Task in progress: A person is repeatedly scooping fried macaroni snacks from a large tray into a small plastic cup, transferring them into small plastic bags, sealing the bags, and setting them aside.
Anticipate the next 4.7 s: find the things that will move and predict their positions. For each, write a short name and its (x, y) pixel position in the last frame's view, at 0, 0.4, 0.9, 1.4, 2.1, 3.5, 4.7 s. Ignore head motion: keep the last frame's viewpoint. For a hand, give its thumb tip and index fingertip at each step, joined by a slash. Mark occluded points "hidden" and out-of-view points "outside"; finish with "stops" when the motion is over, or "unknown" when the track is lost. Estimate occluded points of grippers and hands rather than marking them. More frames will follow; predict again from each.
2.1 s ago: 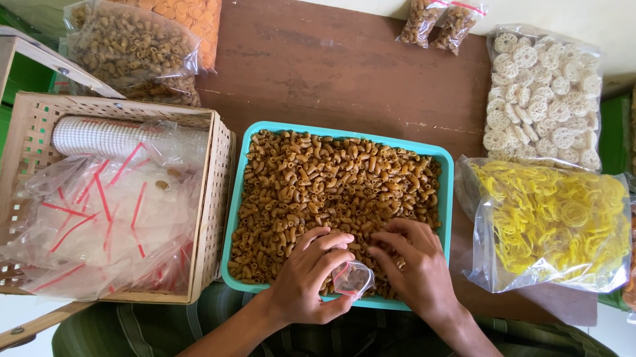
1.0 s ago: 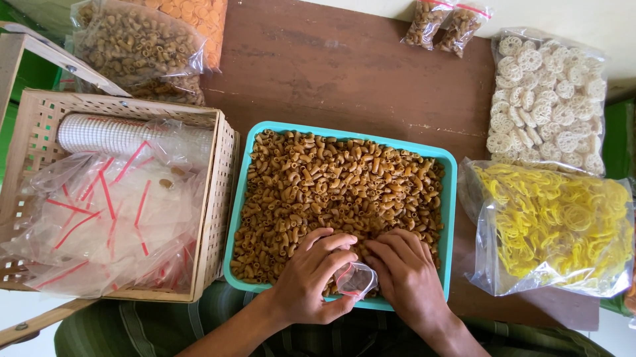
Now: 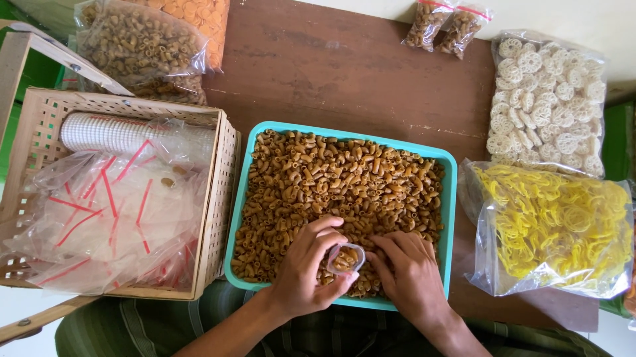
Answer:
small clear zip bag with red seal: (345, 260) (355, 276) (357, 278) (356, 278) (365, 266) (345, 277) (347, 276)
left hand: (355, 276)/(345, 246) (359, 292)/(355, 254) (365, 297)/(356, 254) (362, 290)/(355, 254) stops
right hand: (372, 256)/(377, 236) (387, 255)/(388, 246) (374, 250)/(392, 216) (391, 258)/(390, 244) (379, 253)/(375, 241) (385, 251)/(387, 218) (368, 255)/(384, 220)

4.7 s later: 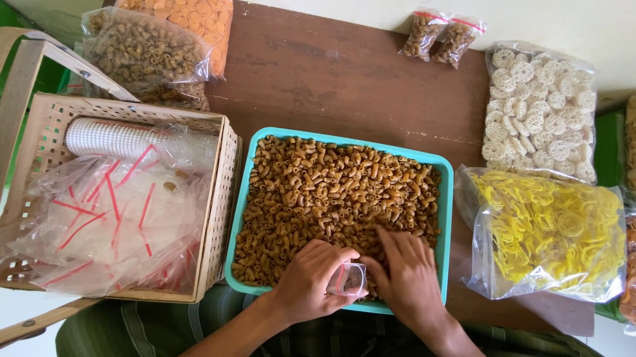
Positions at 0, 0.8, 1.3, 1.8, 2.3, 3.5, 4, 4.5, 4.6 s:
right hand: (367, 260)/(383, 225) (363, 291)/(363, 262) (390, 302)/(364, 270) (382, 291)/(377, 280) (370, 267)/(375, 231) (366, 262)/(371, 232) (376, 277)/(371, 255) (370, 256)/(385, 222) (365, 264)/(370, 235)

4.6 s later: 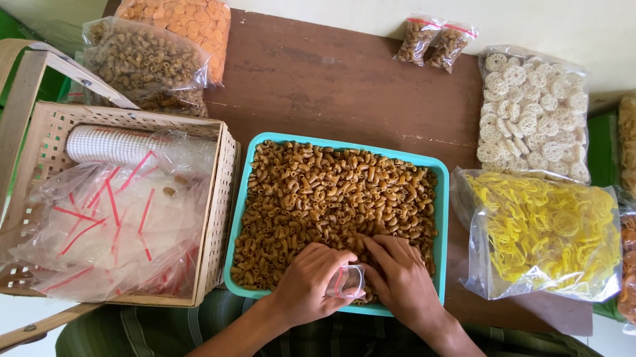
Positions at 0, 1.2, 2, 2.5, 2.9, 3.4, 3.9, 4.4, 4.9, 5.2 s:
right hand: (363, 265)/(368, 237) (367, 259)/(369, 240) (387, 250)/(382, 233) (376, 280)/(371, 235) (367, 258)/(372, 239) (380, 255)/(380, 241) (376, 253)/(386, 228) (387, 257)/(385, 247) (372, 273)/(374, 274) (366, 261)/(372, 242)

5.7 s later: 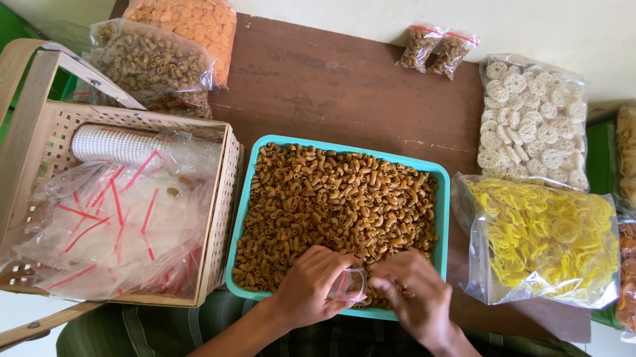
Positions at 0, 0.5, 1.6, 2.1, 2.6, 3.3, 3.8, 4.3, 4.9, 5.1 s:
small clear zip bag with red seal: (347, 286) (345, 286) (346, 286) (347, 286) (346, 288) (338, 285) (344, 288) (333, 274) (338, 277) (341, 282)
left hand: (363, 298)/(355, 266) (358, 290)/(356, 262) (363, 297)/(354, 265) (363, 295)/(356, 263) (364, 302)/(357, 266) (359, 306)/(347, 272) (364, 306)/(350, 273) (356, 286)/(341, 262) (361, 293)/(347, 265) (362, 296)/(349, 267)
right hand: (371, 284)/(374, 268) (358, 301)/(362, 306) (376, 278)/(374, 247) (363, 271)/(361, 253) (368, 291)/(368, 263) (365, 271)/(370, 258) (370, 283)/(368, 267) (349, 300)/(356, 304) (356, 283)/(356, 272) (373, 265)/(371, 252)

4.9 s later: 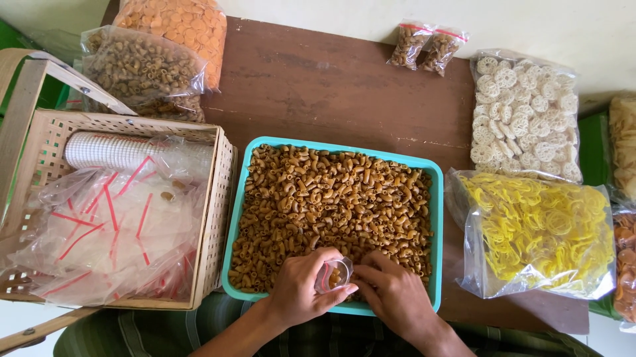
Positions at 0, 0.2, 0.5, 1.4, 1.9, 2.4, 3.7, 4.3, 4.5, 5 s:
left hand: (356, 289)/(342, 262) (358, 293)/(344, 264) (359, 300)/(345, 263) stops
right hand: (352, 281)/(353, 270) (368, 262)/(366, 249) (364, 286)/(361, 248) (377, 252)/(377, 238) (375, 251)/(392, 220) (364, 261)/(366, 250) (359, 282)/(366, 293) (356, 268)/(358, 258) (372, 261)/(372, 248) (363, 264)/(368, 267)

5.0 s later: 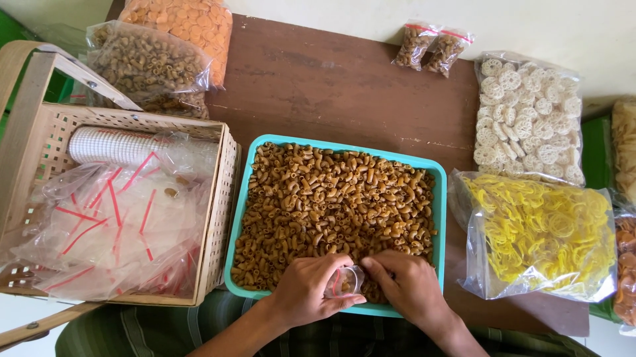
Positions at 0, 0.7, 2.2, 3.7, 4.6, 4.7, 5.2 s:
left hand: (363, 301)/(351, 267) (364, 301)/(351, 266) (360, 295)/(348, 268) (355, 296)/(352, 255) (362, 298)/(353, 263) (362, 297)/(353, 265) (344, 290)/(355, 264)
right hand: (366, 263)/(371, 266) (371, 258)/(373, 245) (362, 276)/(361, 252) (368, 289)/(368, 234) (360, 292)/(359, 259) (368, 290)/(362, 248) (375, 261)/(377, 256)

